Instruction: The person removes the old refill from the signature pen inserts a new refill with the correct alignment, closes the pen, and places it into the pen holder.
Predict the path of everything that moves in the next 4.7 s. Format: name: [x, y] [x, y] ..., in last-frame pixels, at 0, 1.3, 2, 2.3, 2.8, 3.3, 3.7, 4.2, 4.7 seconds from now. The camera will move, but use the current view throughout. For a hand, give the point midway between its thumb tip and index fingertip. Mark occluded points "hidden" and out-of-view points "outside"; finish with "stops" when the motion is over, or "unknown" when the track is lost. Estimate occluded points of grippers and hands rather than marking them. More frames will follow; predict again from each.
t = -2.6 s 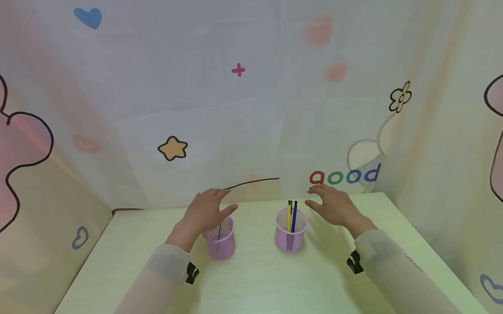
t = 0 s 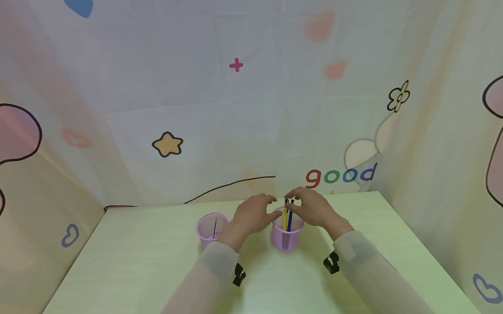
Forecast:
yellow pen with black grip: [285, 222] [285, 223] [284, 222] [285, 220] [285, 216] [285, 214] [284, 212] [284, 209] [284, 206]
right hand: [286, 199] [284, 198] [281, 198] [282, 197] [282, 196] [283, 193] [283, 191] [284, 187] [282, 184]

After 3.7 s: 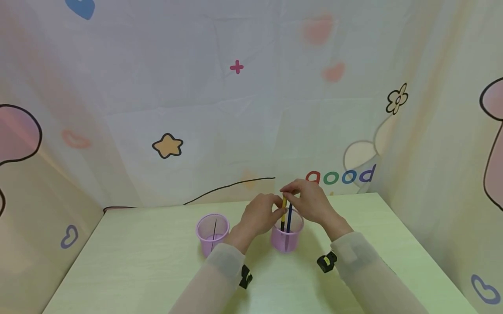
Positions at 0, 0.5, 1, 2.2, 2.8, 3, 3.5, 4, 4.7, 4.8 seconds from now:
yellow pen with black grip: [284, 213] [284, 210] [284, 207] [276, 204] [272, 199] [271, 199] [269, 198] [264, 202] [260, 211] [259, 212]
left hand: [285, 206] [286, 203] [285, 200] [276, 200] [273, 195] [273, 195] [271, 195] [265, 197] [260, 206] [259, 208]
right hand: [283, 192] [283, 189] [282, 186] [273, 191] [278, 196] [276, 199] [274, 202] [272, 205] [271, 211] [270, 212]

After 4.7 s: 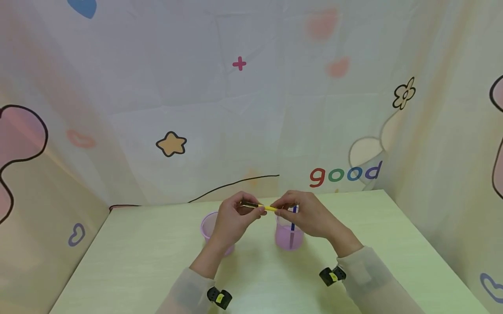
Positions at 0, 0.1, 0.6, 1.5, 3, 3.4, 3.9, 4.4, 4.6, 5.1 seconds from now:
yellow pen with black grip: [264, 208] [264, 209] [264, 217] [261, 225] [259, 232] stops
left hand: [264, 204] [264, 205] [262, 213] [258, 222] [256, 229] stops
right hand: [275, 209] [275, 210] [274, 215] [270, 223] [267, 229] stops

